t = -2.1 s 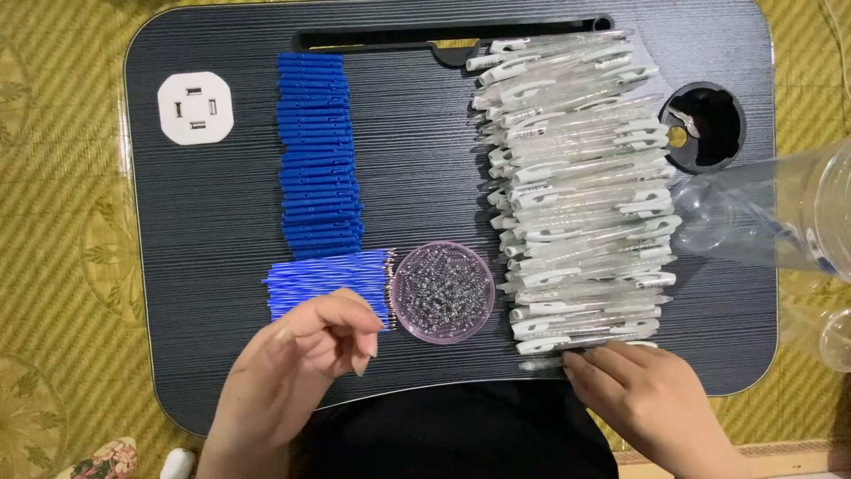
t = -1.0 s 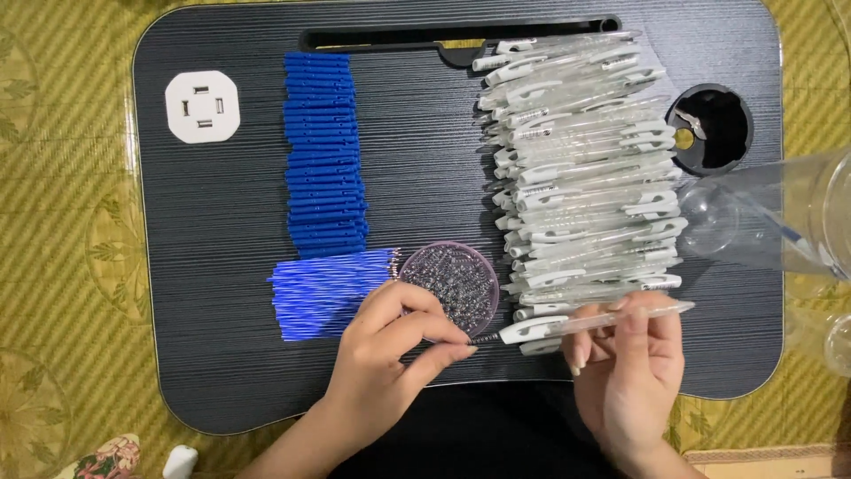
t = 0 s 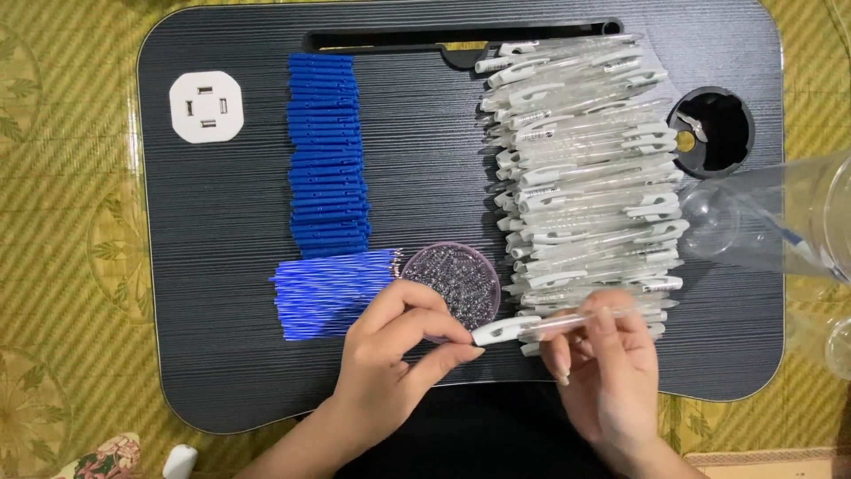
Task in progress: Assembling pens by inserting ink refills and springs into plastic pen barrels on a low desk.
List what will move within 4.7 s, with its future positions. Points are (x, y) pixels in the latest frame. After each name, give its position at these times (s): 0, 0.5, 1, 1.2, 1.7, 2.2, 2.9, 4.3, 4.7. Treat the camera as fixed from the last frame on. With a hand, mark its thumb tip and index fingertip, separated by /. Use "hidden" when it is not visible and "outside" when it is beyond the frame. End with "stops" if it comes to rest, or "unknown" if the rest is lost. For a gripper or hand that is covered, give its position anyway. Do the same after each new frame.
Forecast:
clear pen barrel with white clip: (558, 323) (617, 327) (603, 320) (584, 305) (559, 305) (574, 295) (565, 317) (502, 336) (485, 357)
blue striped ink refill: hidden hidden (339, 260) (332, 262) (384, 293) (388, 285) (574, 313) (508, 338) (494, 360)
left hand: (474, 353)/(465, 342) (276, 265)/(271, 253) (276, 272)/(272, 256) (266, 276)/(260, 263) (310, 292)/(300, 282) (314, 292)/(304, 284) (318, 245)/(305, 224) (378, 338)/(362, 316) (398, 332)/(394, 322)
right hand: (601, 315)/(590, 313) (641, 299)/(622, 303) (636, 297)/(617, 299) (627, 297)/(612, 304) (590, 307)/(583, 303) (613, 302)/(605, 291) (605, 302)/(589, 300) (547, 340)/(536, 339) (506, 378)/(528, 365)

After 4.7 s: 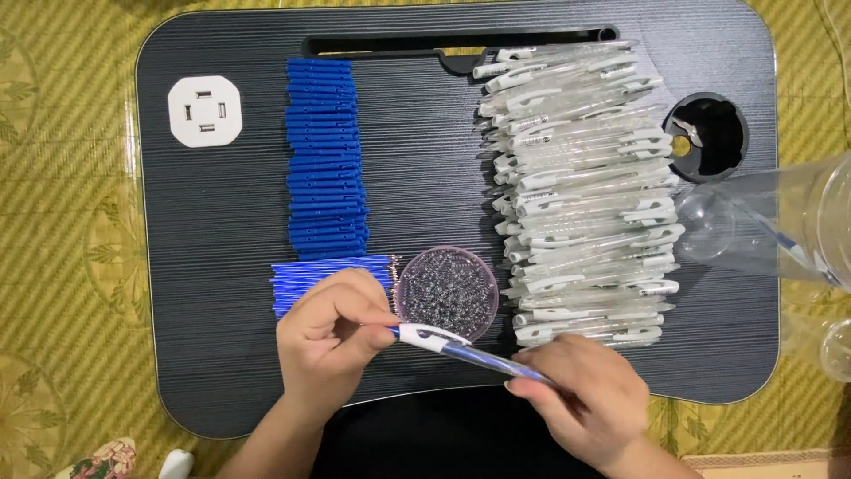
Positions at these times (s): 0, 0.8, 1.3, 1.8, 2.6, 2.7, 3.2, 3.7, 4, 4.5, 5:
clear pen barrel with white clip: hidden (585, 344) (585, 344) (566, 369) (559, 376) (538, 376) (500, 368) (515, 383) (540, 390) (525, 375) (504, 353)
blue striped ink refill: hidden hidden hidden hidden hidden hidden hidden hidden hidden (329, 265) (411, 339)
small metal spring: hidden hidden hidden hidden (453, 330) (454, 341) (475, 356) hidden hidden hidden hidden
left hand: (399, 334)/(394, 325) (355, 320)/(364, 297) (391, 320)/(386, 302) (445, 322)/(441, 308) (448, 337)/(443, 327) (451, 343)/(443, 331) (471, 357)/(462, 348) (464, 387)/(464, 336) (271, 263)/(268, 248) (264, 281)/(260, 270) (348, 337)/(346, 328)

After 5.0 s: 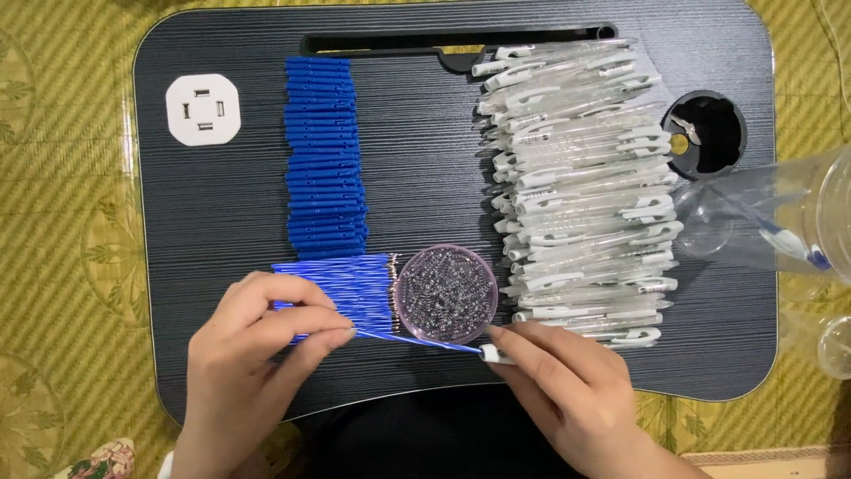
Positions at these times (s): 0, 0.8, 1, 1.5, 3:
clear pen barrel with white clip: (503, 355) (514, 401) (510, 398) (506, 367) (496, 383)
blue plastic pen plunger: hidden hidden hidden (375, 289) (467, 386)
left hand: (346, 340)/(344, 330) (336, 265)/(320, 241) (335, 246)/(314, 216) (363, 294)/(353, 290) (462, 409)/(458, 382)
right hand: (493, 368)/(496, 332) (503, 402)/(502, 370) (502, 403)/(500, 370) (500, 377)/(496, 340) (491, 401)/(489, 367)

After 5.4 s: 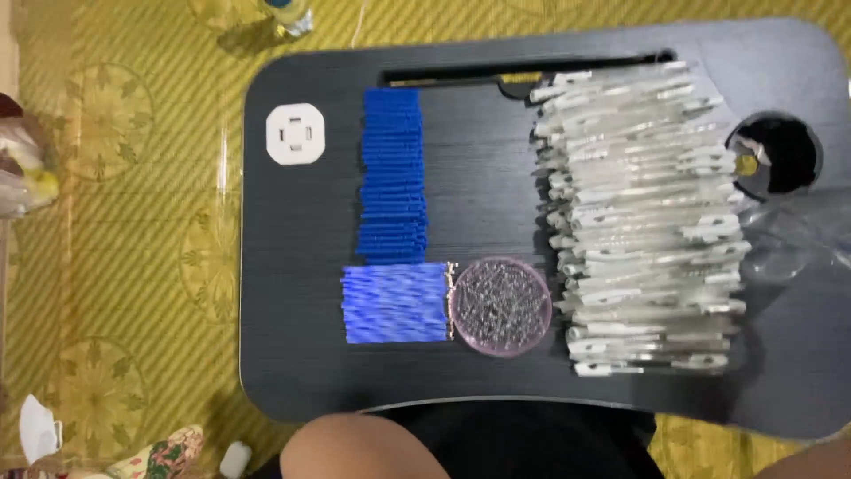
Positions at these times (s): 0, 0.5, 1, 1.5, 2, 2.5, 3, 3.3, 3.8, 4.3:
clear pen barrel with white clip: (641, 369) (641, 369) (641, 369) (641, 369) (579, 373) (572, 379) (573, 373) (564, 372) (569, 390) (555, 381)
small metal spring: hidden hidden hidden hidden hidden hidden hidden hidden (466, 304) (465, 325)

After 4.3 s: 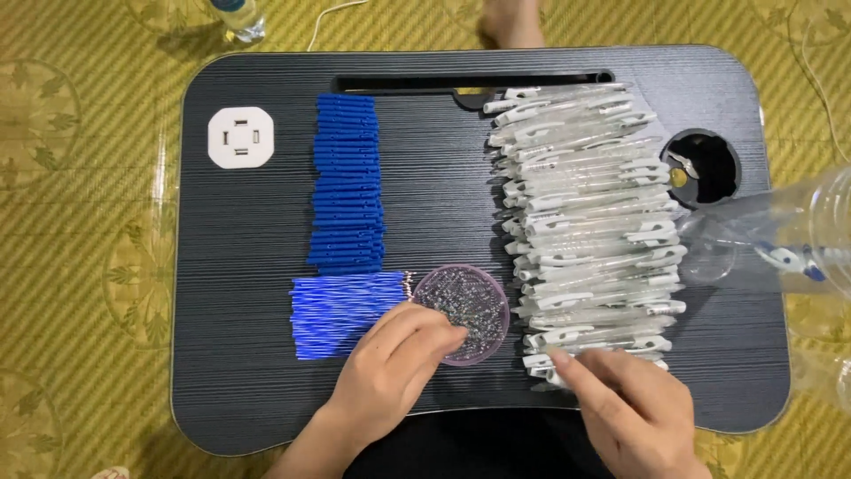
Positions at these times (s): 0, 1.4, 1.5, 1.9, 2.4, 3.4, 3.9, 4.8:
clear pen barrel with white clip: (565, 378) (551, 360) (550, 359) (548, 359) (550, 357) (552, 361) (500, 307) (474, 327)
blue striped ink refill: hidden hidden hidden hidden hidden (358, 272) (398, 310) (451, 354)
blue plastic pen plunger: hidden hidden (353, 262) (351, 262) (248, 232) (262, 257) (277, 278) (386, 325)
left hand: (455, 347)/(462, 330) (358, 278)/(354, 268) (351, 270)/(345, 252) (350, 266)/(342, 256) (272, 272)/(286, 254) (297, 279)/(296, 265) (326, 309)/(322, 297) (411, 362)/(433, 334)
right hand: (566, 373)/(555, 356) (552, 393)/(569, 353) (550, 388)/(565, 350) (549, 387)/(552, 346) (551, 386)/(558, 346) (552, 387)/(552, 347) (510, 337)/(517, 313) (485, 360)/(490, 332)

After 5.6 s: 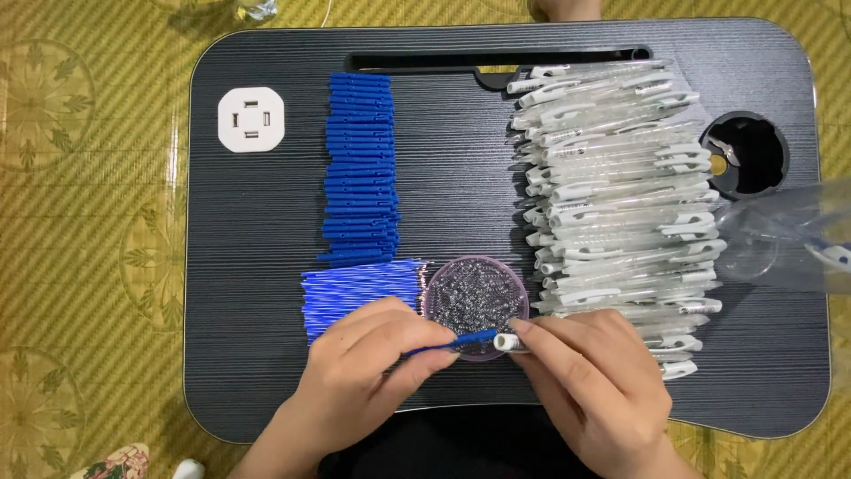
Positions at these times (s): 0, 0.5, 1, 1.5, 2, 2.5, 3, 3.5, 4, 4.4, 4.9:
clear pen barrel with white clip: (512, 343) (506, 346) (502, 350) (501, 374) (483, 364) (513, 424) hidden hidden hidden hidden hidden
clear pen barrel with white clip: hidden hidden hidden hidden hidden (618, 379) (618, 379) (618, 379) (602, 388) (654, 374) (617, 341)
blue plastic pen plunger: (463, 341) (471, 348) (468, 346) (458, 367) (467, 364) hidden hidden hidden hidden hidden hidden
left hand: (451, 358)/(448, 339) (447, 362)/(445, 346) (448, 361)/(448, 346) (446, 382)/(445, 365) (476, 377)/(458, 369) (502, 439)/(481, 427) (461, 477)/(479, 388) (443, 403)/(458, 357) (486, 342)/(503, 326) (505, 346)/(509, 347) (496, 354)/(488, 347)
right hand: (512, 351)/(520, 326) (506, 354)/(508, 327) (502, 362)/(501, 330) (504, 385)/(490, 353) (491, 377)/(487, 354) (515, 440)/(528, 410) (706, 438)/(627, 438) (796, 333)/(788, 330) (623, 407)/(617, 381) (653, 412)/(646, 397) (666, 353)/(669, 337)

